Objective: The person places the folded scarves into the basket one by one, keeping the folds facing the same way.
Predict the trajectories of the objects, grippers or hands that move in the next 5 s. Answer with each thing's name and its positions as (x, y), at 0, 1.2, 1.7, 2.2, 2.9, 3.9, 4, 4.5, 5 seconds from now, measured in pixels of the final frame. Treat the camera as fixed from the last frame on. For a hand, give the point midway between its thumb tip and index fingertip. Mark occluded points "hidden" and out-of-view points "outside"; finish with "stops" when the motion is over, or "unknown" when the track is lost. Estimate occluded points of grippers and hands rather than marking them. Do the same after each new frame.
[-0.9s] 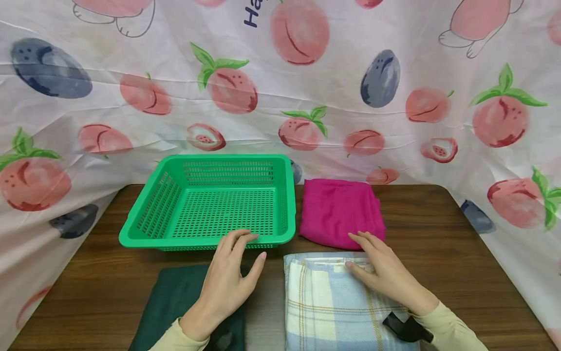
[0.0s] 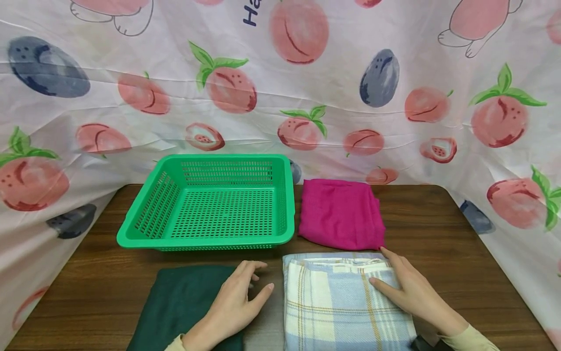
blue and cream plaid scarf: (345, 309) (341, 312) (339, 312) (339, 307) (345, 298) (322, 256) (316, 253) (294, 236) (269, 218)
left hand: (263, 274) (294, 291) (302, 293) (297, 280) (289, 275) (254, 241) (247, 239) (223, 229) (195, 216)
right hand: (365, 261) (357, 289) (353, 290) (356, 286) (365, 276) (354, 238) (352, 237) (338, 226) (317, 209)

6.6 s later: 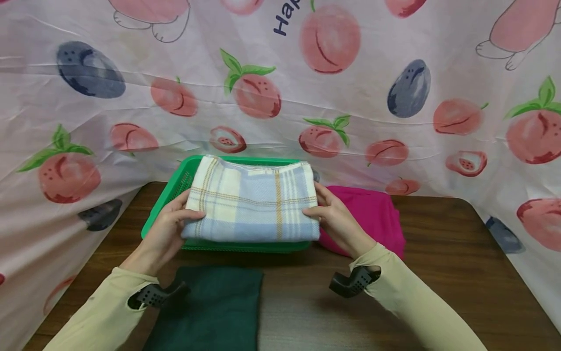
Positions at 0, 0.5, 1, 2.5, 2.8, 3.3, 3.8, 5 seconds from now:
blue and cream plaid scarf: (252, 201) (247, 200) (245, 199) (244, 210) (241, 215) stops
left hand: (198, 195) (197, 194) (194, 195) (195, 203) (193, 210) (194, 210) (197, 208) (199, 216)
right hand: (296, 193) (291, 192) (285, 190) (267, 202) (265, 206) (262, 206) (267, 204) (278, 213)

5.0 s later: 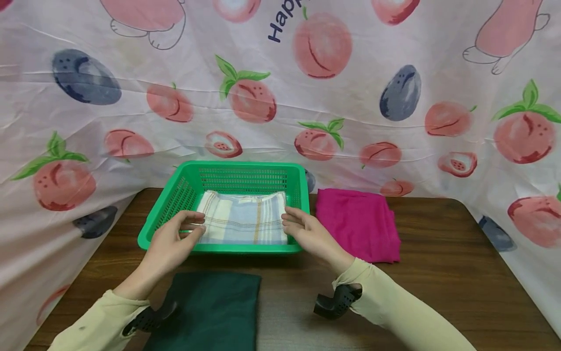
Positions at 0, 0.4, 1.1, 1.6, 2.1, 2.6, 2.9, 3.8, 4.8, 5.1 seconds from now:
dark green scarf: (209, 317) (209, 317) (209, 317) (209, 317) (209, 317) (209, 317) (209, 317) (211, 316) (233, 316) (244, 315)
left hand: (196, 220) (196, 235) (194, 253) (195, 265) (191, 278) (184, 285) (177, 288) (166, 293) (192, 294) (204, 292)
right hand: (275, 215) (278, 230) (281, 247) (277, 266) (274, 281) (269, 288) (264, 292) (253, 301) (272, 296) (281, 295)

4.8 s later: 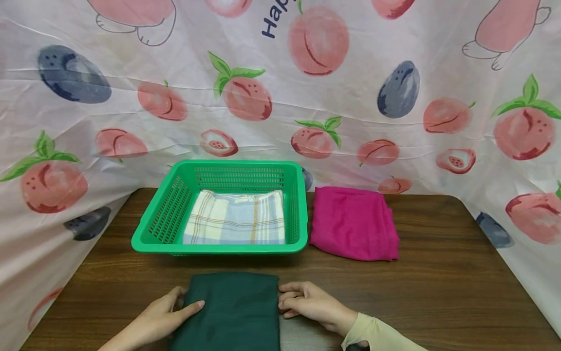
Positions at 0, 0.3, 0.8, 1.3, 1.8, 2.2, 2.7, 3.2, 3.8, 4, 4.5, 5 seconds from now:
dark green scarf: (231, 317) (242, 316) (260, 312) (270, 312) (275, 311) (275, 311) (279, 312) (281, 309) (284, 312) (286, 313) (289, 313) (292, 314)
left hand: (188, 295) (201, 293) (218, 291) (229, 289) (229, 294) (231, 299) (241, 290) (240, 287) (244, 293) (246, 294) stops
right hand: (270, 296) (279, 296) (293, 288) (302, 286) (308, 293) (303, 295) (290, 298) (293, 290) (296, 289) (299, 288) (302, 288) (305, 289)

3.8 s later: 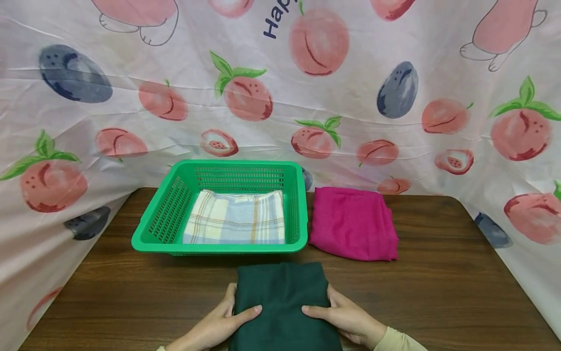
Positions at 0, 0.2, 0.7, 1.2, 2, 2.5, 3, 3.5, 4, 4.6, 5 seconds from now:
dark green scarf: (284, 311) (286, 312) (289, 312) (292, 313) (292, 311) (290, 307) (286, 294) (282, 280) (281, 274) (273, 258) (267, 248)
left hand: (244, 292) (246, 293) (249, 295) (249, 296) (248, 292) (246, 287) (241, 275) (237, 261) (234, 254) (226, 245) (221, 236)
right hand: (297, 288) (299, 288) (302, 288) (305, 288) (307, 287) (308, 281) (305, 269) (303, 252) (300, 245) (301, 241) (291, 233)

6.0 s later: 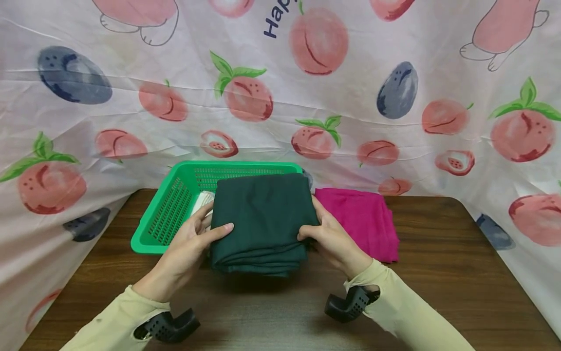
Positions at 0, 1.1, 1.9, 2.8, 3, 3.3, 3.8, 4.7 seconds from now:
dark green scarf: (262, 221) (255, 192) (249, 202) (248, 211) stops
left hand: (217, 210) (211, 180) (209, 194) (210, 208) (209, 207) (213, 204) (216, 207) (221, 212)
right hand: (289, 209) (275, 185) (269, 199) (267, 203) (268, 202) (268, 203) (263, 212) (262, 212)

